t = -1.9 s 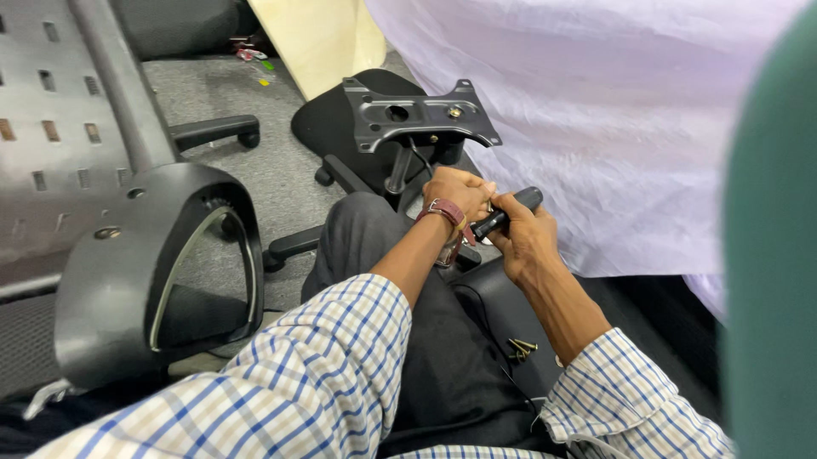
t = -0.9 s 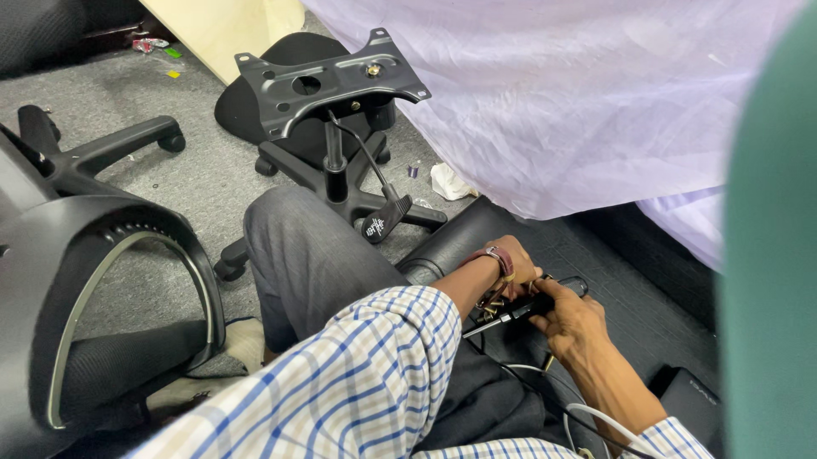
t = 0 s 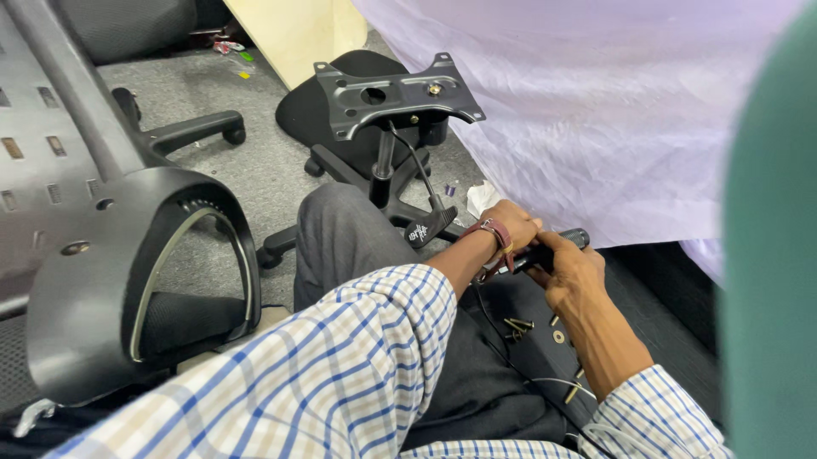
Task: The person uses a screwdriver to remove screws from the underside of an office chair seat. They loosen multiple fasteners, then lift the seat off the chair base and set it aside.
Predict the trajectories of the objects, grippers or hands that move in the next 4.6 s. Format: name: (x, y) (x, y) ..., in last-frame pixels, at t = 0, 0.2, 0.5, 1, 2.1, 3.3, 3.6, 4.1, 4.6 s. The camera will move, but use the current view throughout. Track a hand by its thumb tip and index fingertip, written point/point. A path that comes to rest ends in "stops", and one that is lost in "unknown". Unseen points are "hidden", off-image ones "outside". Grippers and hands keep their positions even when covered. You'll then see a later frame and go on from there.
black-handled screwdriver: (530, 258) (513, 238) (493, 205) (438, 116) (114, 41) outside outside outside (13, 89)
left hand: (540, 224)/(532, 235) (522, 201)/(517, 212) (500, 166)/(497, 173) (428, 70)/(440, 80) outside (109, 197)/(138, 187) (98, 177)/(107, 177) (99, 190)/(68, 181) (102, 180)/(118, 165)
right hand: (543, 232)/(548, 236) (525, 212)/(533, 214) (502, 178)/(520, 171) (435, 78)/(459, 61) outside outside outside outside outside

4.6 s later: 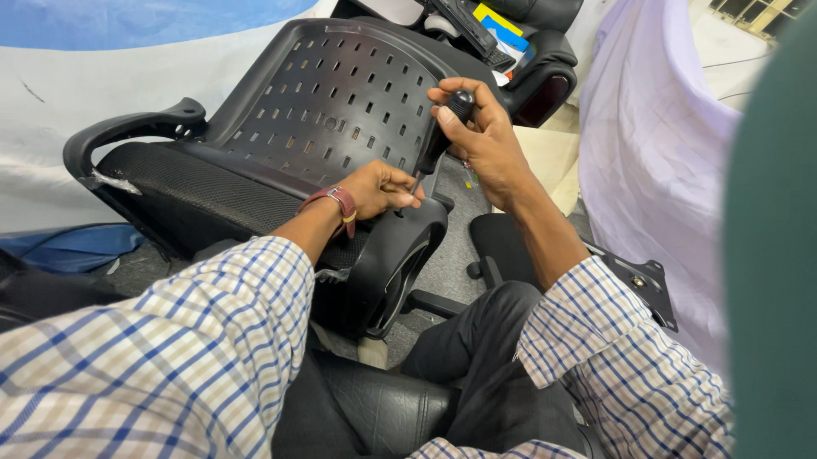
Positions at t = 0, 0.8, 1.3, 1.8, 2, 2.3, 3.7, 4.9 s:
black-handled screwdriver: (434, 149) (434, 148) (445, 145) (442, 137) (445, 144) (440, 146) (452, 129) (470, 128)
black office chair seat with perforated backrest and armrests: (294, 163) (302, 166) (307, 164) (316, 169) (317, 168) (328, 170) (320, 165) (323, 162)
left hand: (410, 201)/(419, 198) (411, 198)/(420, 193) (424, 194)/(429, 187) (430, 188)/(433, 186) (431, 188)/(435, 185) (437, 192)/(438, 187) (466, 135)/(455, 97) (502, 130)/(476, 74)
right hand: (443, 115)/(444, 90) (416, 210)/(405, 223) (430, 212)/(419, 226) (440, 203)/(422, 222) (435, 200)/(422, 214) (442, 200)/(428, 213) (438, 202)/(426, 222) (443, 203)/(430, 220)

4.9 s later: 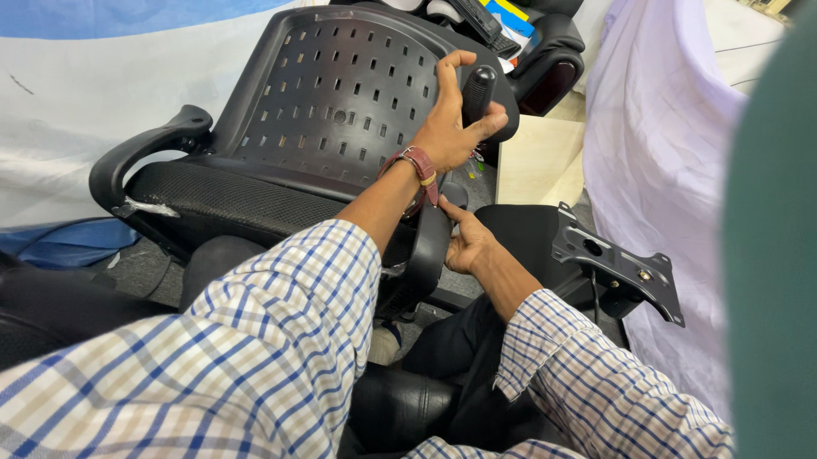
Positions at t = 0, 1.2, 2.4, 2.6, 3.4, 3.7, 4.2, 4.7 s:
black-handled screwdriver: (468, 121) (471, 128) (478, 116) (488, 134) (482, 134) (476, 131) (485, 120) (484, 123)
left hand: (501, 123)/(473, 65) (514, 140)/(489, 95) (501, 117)/(483, 80) (506, 157)/(495, 111) (498, 151)/(496, 104) (511, 156)/(493, 107) (499, 101)/(497, 96) (539, 131)/(514, 75)

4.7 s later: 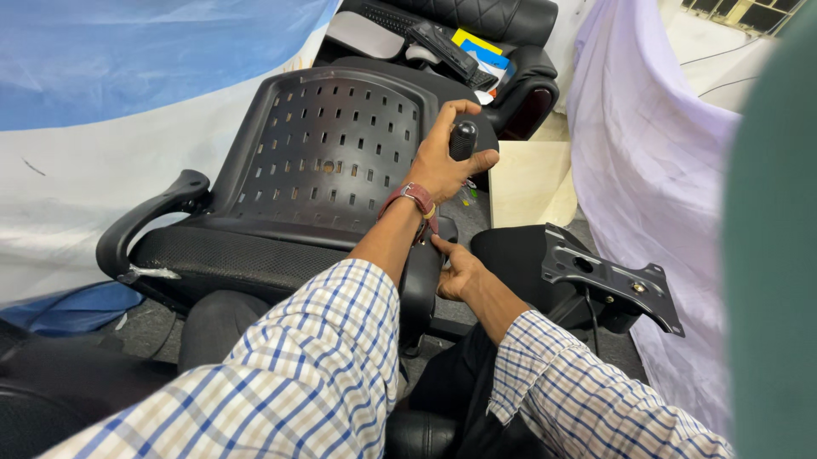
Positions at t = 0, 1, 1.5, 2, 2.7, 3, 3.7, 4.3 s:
black-handled screwdriver: (457, 153) (439, 144) (452, 165) (452, 170) (466, 172) (464, 190) (482, 183) (464, 183)
black office chair seat with perforated backrest and armrests: (309, 210) (306, 218) (308, 216) (313, 219) (320, 219) (337, 226) (333, 223) (330, 225)
left hand: (509, 155)/(479, 107) (466, 144)/(436, 116) (461, 182)/(475, 108) (474, 183)/(462, 123) (491, 187)/(473, 130) (485, 197)/(462, 152) (511, 175)/(496, 138) (493, 188)/(472, 168)
right hand: (433, 236)/(421, 249) (432, 238)/(419, 253) (435, 238)/(420, 251) (437, 237)/(424, 251) (435, 234)/(420, 245) (457, 244)/(445, 257) (452, 242)/(440, 255) (451, 245)/(438, 261)

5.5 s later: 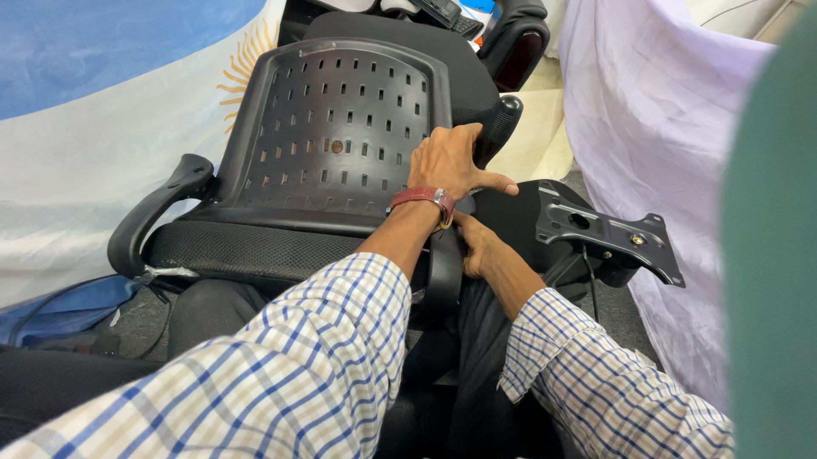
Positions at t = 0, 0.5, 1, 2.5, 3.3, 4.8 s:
black-handled screwdriver: (485, 153) (469, 132) (469, 149) (488, 168) (497, 157) (502, 167)
left hand: (518, 193)/(478, 162) (503, 150)/(470, 141) (396, 216)/(374, 177) (406, 240)/(375, 224) (423, 246)/(423, 235) (434, 213)/(438, 216)
right hand: (449, 210)/(440, 227) (448, 177)/(471, 125) (452, 172)/(461, 140) (474, 192)/(479, 161) (481, 176)/(490, 147) (476, 178)/(495, 153)

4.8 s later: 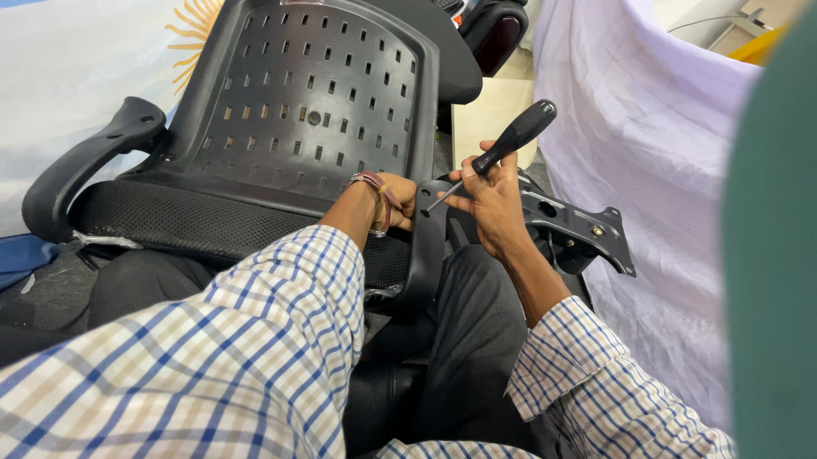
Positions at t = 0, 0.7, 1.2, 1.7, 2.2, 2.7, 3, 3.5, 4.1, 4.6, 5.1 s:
black-handled screwdriver: (490, 158) (483, 151) (475, 149) (488, 142) (513, 159) (594, 225) (649, 291) (664, 382) (646, 406) (633, 394) (607, 330)
left hand: (416, 200)/(420, 203) (415, 203)/(418, 201) (438, 214)/(433, 211) (437, 209)/(434, 203) (490, 166)/(490, 166) (578, 217)/(576, 218) (632, 278)/(629, 281) (641, 372)/(634, 371) (608, 398)/(603, 399) (603, 383)/(605, 382) (570, 333)/(562, 314)
right hand: (464, 168)/(484, 143) (459, 168)/(474, 138) (451, 169)/(476, 124) (464, 157)/(481, 125) (492, 172)/(499, 155) (574, 231)/(581, 219) (625, 292)/(633, 282) (644, 379)/(647, 373) (632, 403)/(641, 408) (628, 385)/(625, 394) (595, 323)/(595, 332)

